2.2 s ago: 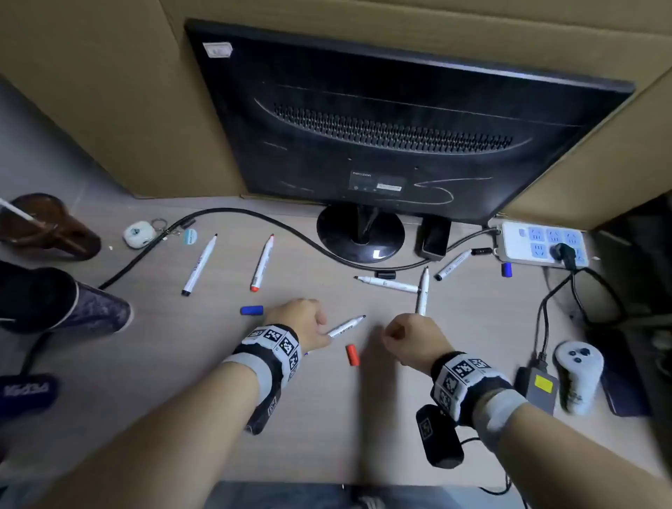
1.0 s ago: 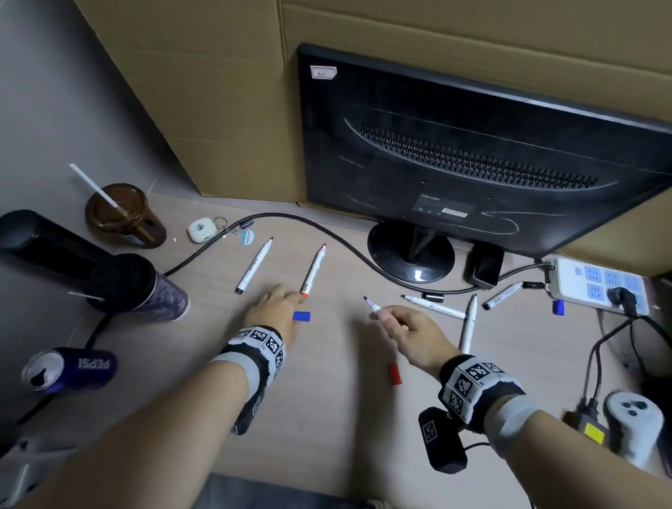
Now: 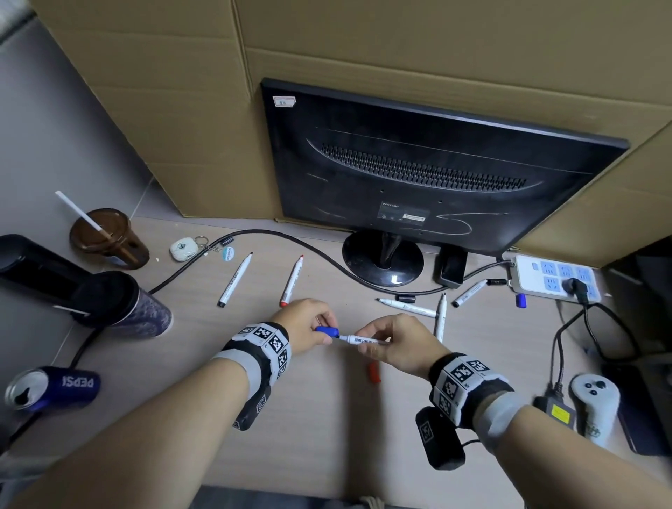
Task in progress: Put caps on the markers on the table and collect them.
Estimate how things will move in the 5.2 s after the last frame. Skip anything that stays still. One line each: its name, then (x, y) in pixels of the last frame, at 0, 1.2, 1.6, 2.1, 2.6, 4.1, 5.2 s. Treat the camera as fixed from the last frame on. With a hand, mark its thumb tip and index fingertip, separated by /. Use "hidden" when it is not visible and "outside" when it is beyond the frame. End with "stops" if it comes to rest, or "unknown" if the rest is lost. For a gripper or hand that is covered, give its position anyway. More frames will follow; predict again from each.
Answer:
white marker with blue end: (363, 341) (374, 330) (386, 331) (392, 329) (412, 377) (398, 381) (398, 381)
blue marker cap: (328, 332) (342, 322) (360, 328) (356, 321) (353, 342) (392, 318) (400, 309)
white marker with blue end: (440, 318) (440, 318) (440, 318) (440, 318) (440, 318) (439, 332) (432, 315)
left hand: (328, 342)/(335, 331) (336, 319)/(347, 320) (354, 328)/(360, 325) (354, 322)/(355, 321) (354, 345)/(354, 342) (389, 321)/(393, 317) (400, 313)/(404, 313)
right hand: (361, 349)/(358, 345) (372, 336)/(369, 332) (378, 336)/(377, 337) (393, 336)/(396, 336) (405, 369)/(411, 367) (460, 350)/(456, 343) (451, 326)/(448, 321)

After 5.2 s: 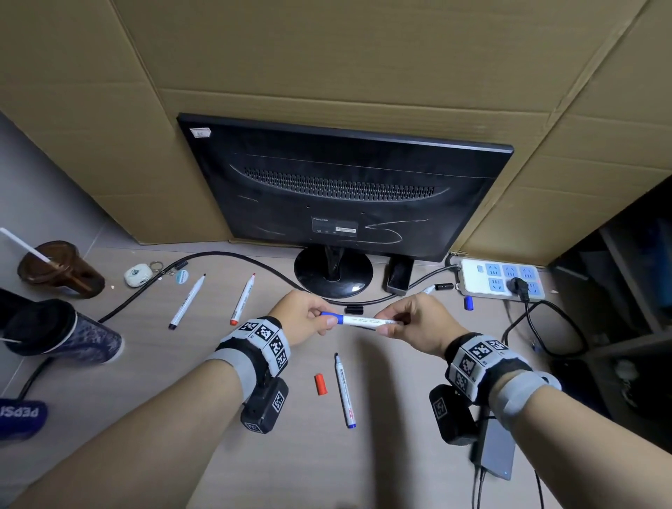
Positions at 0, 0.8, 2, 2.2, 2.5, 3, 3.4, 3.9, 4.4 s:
blue marker cap: (333, 318) (368, 336) (350, 352) stops
white marker with blue end: (368, 322) (384, 356) (363, 386) stops
white marker with black end: (351, 318) (351, 318) (352, 322) (375, 312) (408, 322) (401, 331) (370, 320) (344, 332) (348, 335)
black marker cap: (354, 310) (354, 310) (354, 310) (354, 310) (355, 310) (350, 315) (311, 303) (299, 316) (320, 325)
left hand: (331, 322)/(336, 322) (327, 329)/(325, 334) (309, 321)/(305, 334) (324, 313)/(322, 315) (351, 318)/(362, 306) (349, 319)/(356, 313) (312, 307)/(316, 302) (289, 309)/(292, 304) (312, 321)/(313, 317)
right hand: (381, 331)/(377, 326) (397, 377)/(399, 378) (368, 326)/(366, 321) (384, 323)/(388, 320) (420, 337)/(423, 333) (416, 347)/(418, 343) (386, 334)/(387, 332) (363, 346)/(361, 342) (360, 349)/(361, 343)

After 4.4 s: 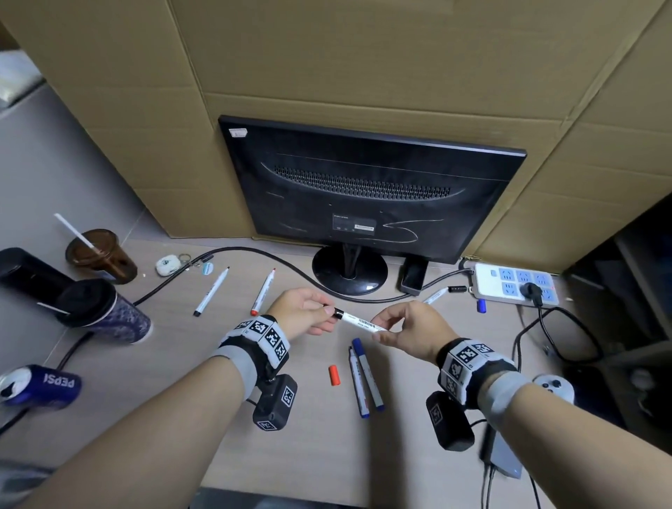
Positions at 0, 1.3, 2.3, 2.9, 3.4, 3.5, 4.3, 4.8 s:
white marker with black end: (363, 324) (398, 354) hidden hidden (378, 373) stops
black marker cap: (337, 314) (387, 329) hidden hidden (366, 341) stops
white marker with red end: (264, 292) (264, 292) (265, 289) (270, 299) (296, 311) (309, 311) (339, 321) (341, 323)
red marker cap: (334, 375) (334, 375) (333, 378) (315, 327) (338, 308) (344, 308) (363, 320) (361, 319)
left hand: (330, 309)/(331, 306) (323, 327)/(318, 330) (262, 304)/(256, 300) (262, 312)/(264, 302) (305, 311)/(301, 323) (309, 306)/(309, 323) (336, 317)/(342, 330) (338, 317)/(344, 333)
right hand: (375, 338)/(376, 333) (406, 369)/(410, 383) (326, 367)/(333, 359) (323, 321)/(328, 326) (345, 309)/(345, 309) (351, 310)/(351, 310) (370, 323)/(367, 319) (368, 317)/(366, 322)

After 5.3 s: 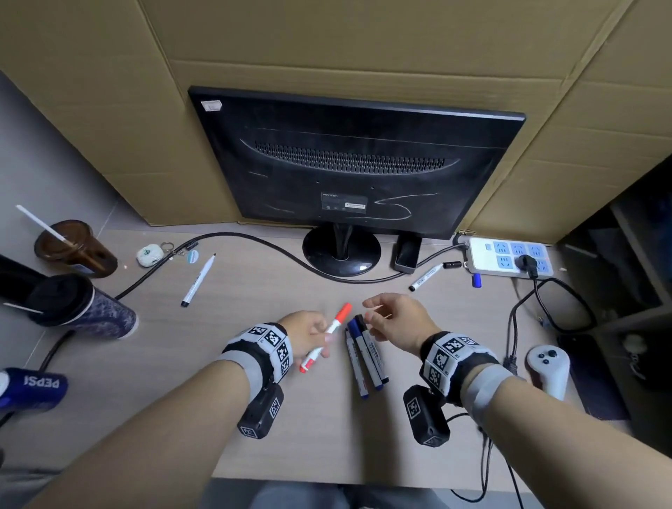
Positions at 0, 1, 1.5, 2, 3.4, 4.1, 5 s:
white marker with red end: (320, 345) (346, 355) stops
slim white marker with black end: (425, 277) (425, 277) (425, 280) (411, 309) (272, 262) (277, 264) (317, 277)
slim black marker cap: (191, 246) (191, 246) (191, 246) (191, 246) hidden (205, 250) (272, 276)
left hand: (331, 337)/(326, 338) (333, 310)/(332, 314) (330, 301)/(331, 305) (327, 296)/(328, 300) (200, 258)/(205, 251) (203, 253)/(210, 244) (271, 286)/(278, 275)
right hand: (369, 314)/(366, 310) (425, 303)/(423, 281) (428, 290)/(427, 299) (403, 312)/(405, 315) (268, 254)/(271, 278) (276, 260)/(276, 277) (312, 278)/(309, 278)

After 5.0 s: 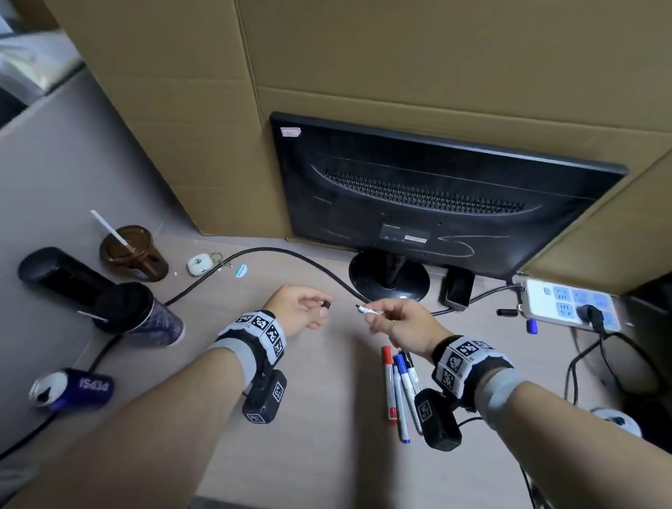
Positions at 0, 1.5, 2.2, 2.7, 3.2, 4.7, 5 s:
slim white marker with black end: (374, 312) (393, 333) (372, 392) (370, 399) stops
slim black marker cap: (326, 304) (379, 331) (370, 358) (378, 370) stops
white marker with black end: (252, 289) (252, 289) (252, 289) (348, 337) (411, 335) stops
black marker cap: (507, 313) (507, 313) (507, 313) (507, 313) (507, 313) (491, 337) (481, 360)
left hand: (323, 315)/(332, 304) (375, 327)/(370, 324) (332, 336)/(323, 334) (351, 346)/(341, 347) (422, 337)/(415, 344) (426, 340)/(434, 332) (422, 336)/(435, 332)
right hand: (370, 313)/(365, 312) (384, 332)/(389, 348) (368, 371)/(384, 382) (377, 353)/(401, 369) (488, 339)/(502, 332) (496, 344)/(485, 333) (482, 365)/(481, 361)

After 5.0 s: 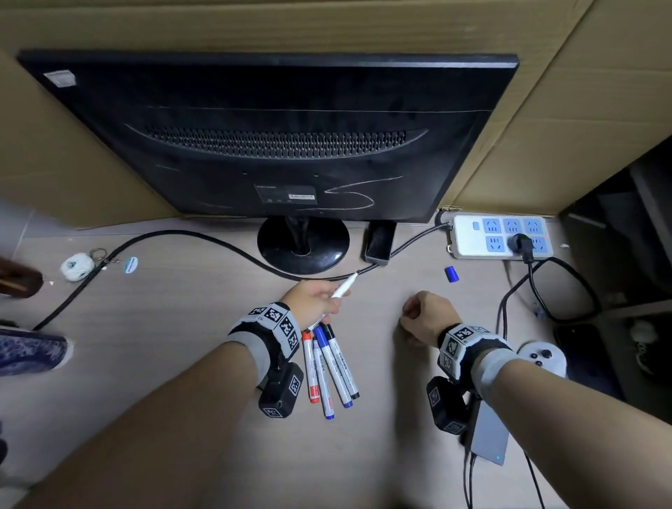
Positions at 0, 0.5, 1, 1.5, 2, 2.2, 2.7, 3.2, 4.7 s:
white marker with blue end: (322, 380) (322, 380) (322, 380) (322, 380) (322, 380) (322, 380) (322, 380) (322, 380) (313, 346)
white marker with black end: (334, 299) (312, 310) (296, 313) (296, 315) (296, 317) (296, 316) (295, 318) (287, 325) (277, 392)
black marker cap: (407, 314) (406, 318) (361, 297) (351, 299) (338, 298) (330, 300) (321, 303) (312, 304) hidden
left hand: (333, 305)/(347, 298) (312, 312)/(324, 301) (292, 312)/(297, 306) (292, 311)/(299, 307) (290, 311)/(301, 308) (291, 311)/(300, 309) (296, 308)/(303, 319) (289, 317)/(299, 324) (299, 326)/(298, 335)
right hand: (407, 320)/(406, 316) (398, 333)/(390, 329) (356, 308)/(354, 303) (356, 299)/(353, 296) (347, 306)/(339, 297) (340, 308)/(331, 299) (329, 309)/(322, 303) (317, 308)/(310, 298) (313, 355)/(323, 362)

